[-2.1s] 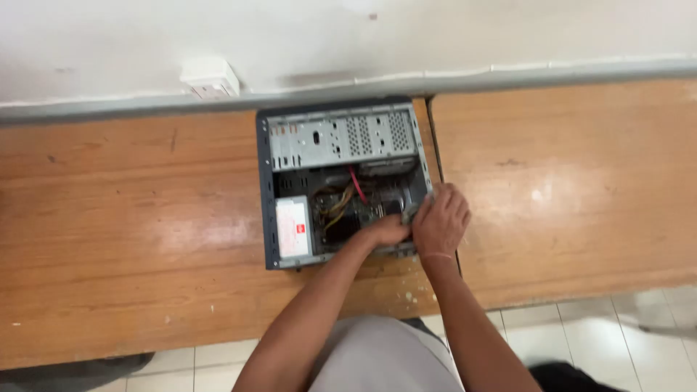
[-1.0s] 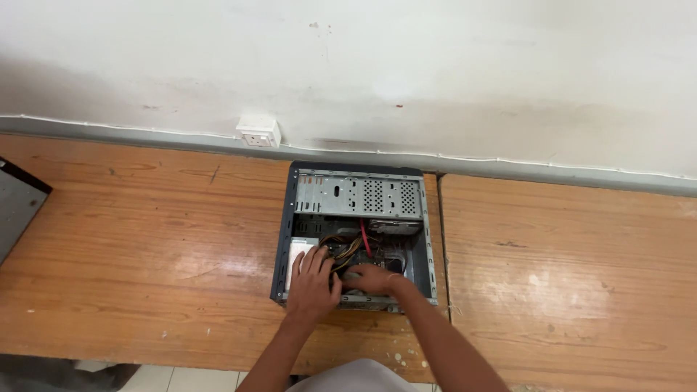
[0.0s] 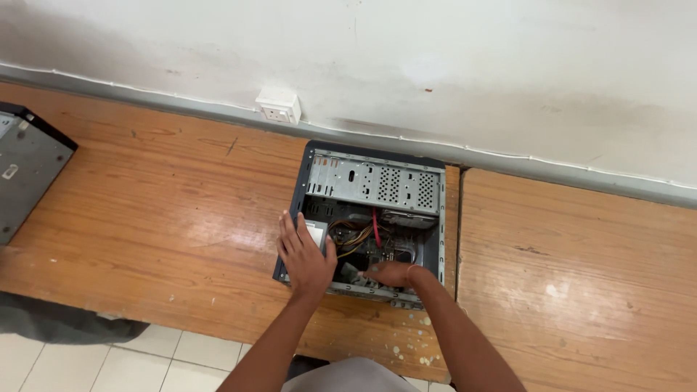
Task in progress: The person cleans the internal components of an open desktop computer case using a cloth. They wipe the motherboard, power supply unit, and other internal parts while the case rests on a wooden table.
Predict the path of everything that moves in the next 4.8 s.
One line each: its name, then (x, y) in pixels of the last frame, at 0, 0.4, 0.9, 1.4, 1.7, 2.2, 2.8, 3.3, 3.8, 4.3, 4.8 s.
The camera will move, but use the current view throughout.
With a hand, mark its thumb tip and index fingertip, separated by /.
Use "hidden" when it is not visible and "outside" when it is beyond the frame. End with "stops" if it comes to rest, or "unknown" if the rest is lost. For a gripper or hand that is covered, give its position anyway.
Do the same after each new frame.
grey-green cleaning cloth: (353, 273) (342, 270) (376, 270) (349, 265) (356, 263) (345, 270) (342, 269) (346, 236) (353, 255) (356, 257) (375, 270)
left hand: (328, 236)/(299, 212) (316, 232)/(293, 216) (310, 225)/(285, 213) (307, 223)/(291, 208) (310, 224)/(293, 209) (310, 225)/(293, 210) (309, 226)/(292, 211) (309, 229)/(291, 214) (345, 262)/(351, 245) (352, 271)/(349, 259) (374, 269)/(366, 265)
right hand: (358, 275)/(368, 272) (333, 278)/(334, 265) (374, 274)/(371, 269) (345, 274)/(343, 267) (352, 264)/(348, 258) (340, 269)/(342, 258) (341, 269)/(337, 259) (348, 238)/(351, 221) (352, 274)/(358, 255) (454, 249)/(467, 254) (457, 246)/(456, 262)

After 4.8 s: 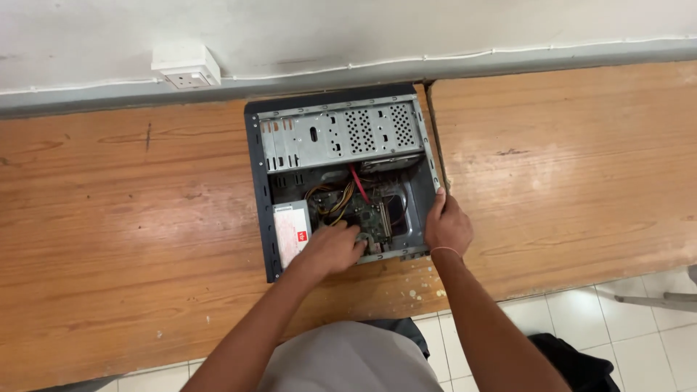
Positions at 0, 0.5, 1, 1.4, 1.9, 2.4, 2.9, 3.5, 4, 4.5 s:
grey-green cleaning cloth: (363, 241) (411, 239) (382, 236) (391, 238) (409, 236) (400, 234) (370, 239) (363, 242) (404, 239) (402, 234)
left hand: (362, 242)/(351, 237) (419, 233)/(404, 226) (388, 244)/(374, 237) (397, 245)/(388, 233) (419, 238)/(407, 224) (412, 241)/(398, 234) (378, 246)/(368, 241) (372, 248)/(358, 240) (406, 249)/(396, 229) (408, 238)/(389, 225)

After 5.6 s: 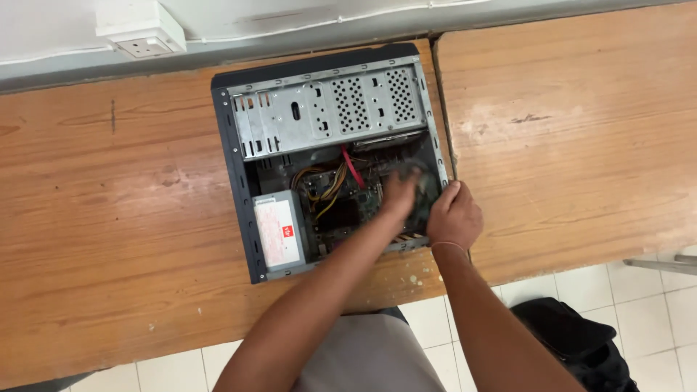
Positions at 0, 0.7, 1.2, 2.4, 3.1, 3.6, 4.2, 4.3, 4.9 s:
grey-green cleaning cloth: (417, 185) (415, 187) (416, 188) (371, 237) (305, 226) (300, 215) (303, 239) (311, 237) (309, 242)
left hand: (422, 175)/(414, 176) (432, 197)/(424, 175) (416, 215)/(415, 207) (282, 220)/(265, 201) (260, 197)/(225, 209) (257, 189)/(223, 202) stops
right hand: (454, 184)/(448, 190) (451, 183)/(446, 192) (446, 185)/(442, 194) (370, 241)/(357, 221) (299, 227)/(302, 204) (295, 215)/(295, 198) (304, 248)/(302, 223) (315, 245)/(310, 225) (310, 256)/(302, 232)

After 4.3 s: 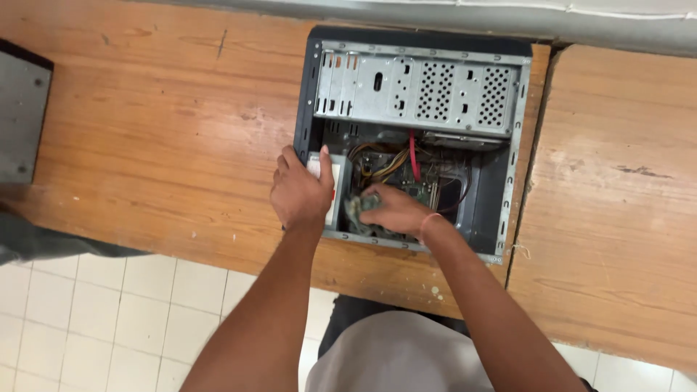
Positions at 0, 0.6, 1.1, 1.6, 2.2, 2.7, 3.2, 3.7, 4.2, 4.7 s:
grey-green cleaning cloth: (362, 211) (357, 214) (371, 215) (409, 220) (358, 223) (418, 228) (418, 228) (418, 227) (395, 229) (390, 224)
right hand: (362, 220)/(365, 199) (353, 228)/(355, 203) (370, 230)/(369, 211) (410, 230)/(411, 212) (371, 232)/(354, 220) (438, 231)/(418, 230) (386, 231)/(373, 227) (432, 232)/(409, 222) (412, 231)/(393, 226) (400, 237)/(381, 226)

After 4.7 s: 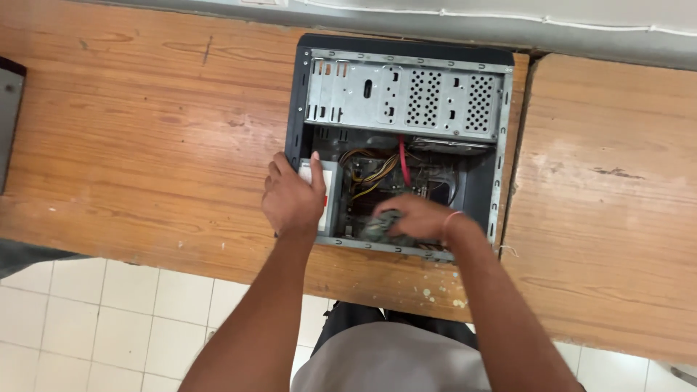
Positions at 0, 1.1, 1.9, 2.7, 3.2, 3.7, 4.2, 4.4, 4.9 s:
grey-green cleaning cloth: (380, 224) (352, 196) (350, 177) (388, 227) (424, 247) (433, 228) (476, 210) (469, 183) (472, 211)
left hand: (316, 155)/(284, 159) (315, 153)/(286, 160) (311, 153)/(289, 161) (313, 165)/(284, 161) (431, 229)/(421, 209) (447, 229)/(440, 208) (491, 205)/(477, 189) (477, 166)/(462, 157) (478, 222)/(479, 191)
right hand: (390, 236)/(371, 226) (348, 192)/(352, 183) (343, 184)/(357, 168) (399, 235)/(413, 212) (452, 250)/(449, 233) (528, 210)/(510, 223) (547, 210)/(522, 225) (543, 211)/(512, 222) (538, 212)/(517, 224)

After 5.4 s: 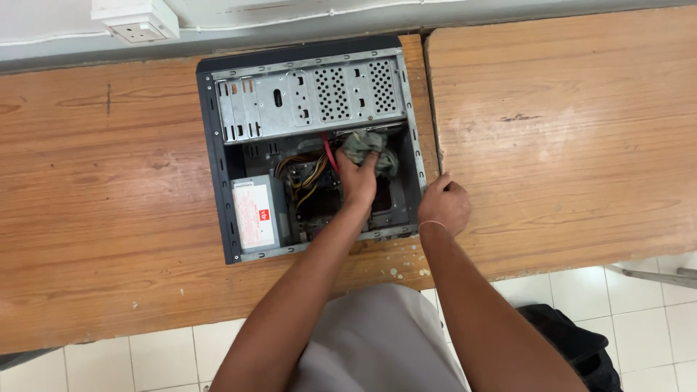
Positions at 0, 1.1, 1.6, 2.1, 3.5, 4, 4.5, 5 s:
grey-green cleaning cloth: (370, 151) (395, 187) (395, 157) (397, 167) (402, 195) (400, 152) (403, 204) (357, 215)
left hand: (378, 152)/(359, 143) (403, 183)/(405, 185) (394, 146)/(398, 137) (407, 181)/(402, 160) (409, 189)/(407, 165) (406, 170)/(392, 138) (401, 220)/(404, 199) (351, 237)/(356, 209)
right hand: (447, 172)/(435, 188) (443, 173)/(438, 185) (442, 172)/(436, 184) (442, 174)/(437, 184) (447, 165)/(441, 180) (452, 165)/(443, 181) (452, 166)/(443, 181) (427, 189)/(431, 173)

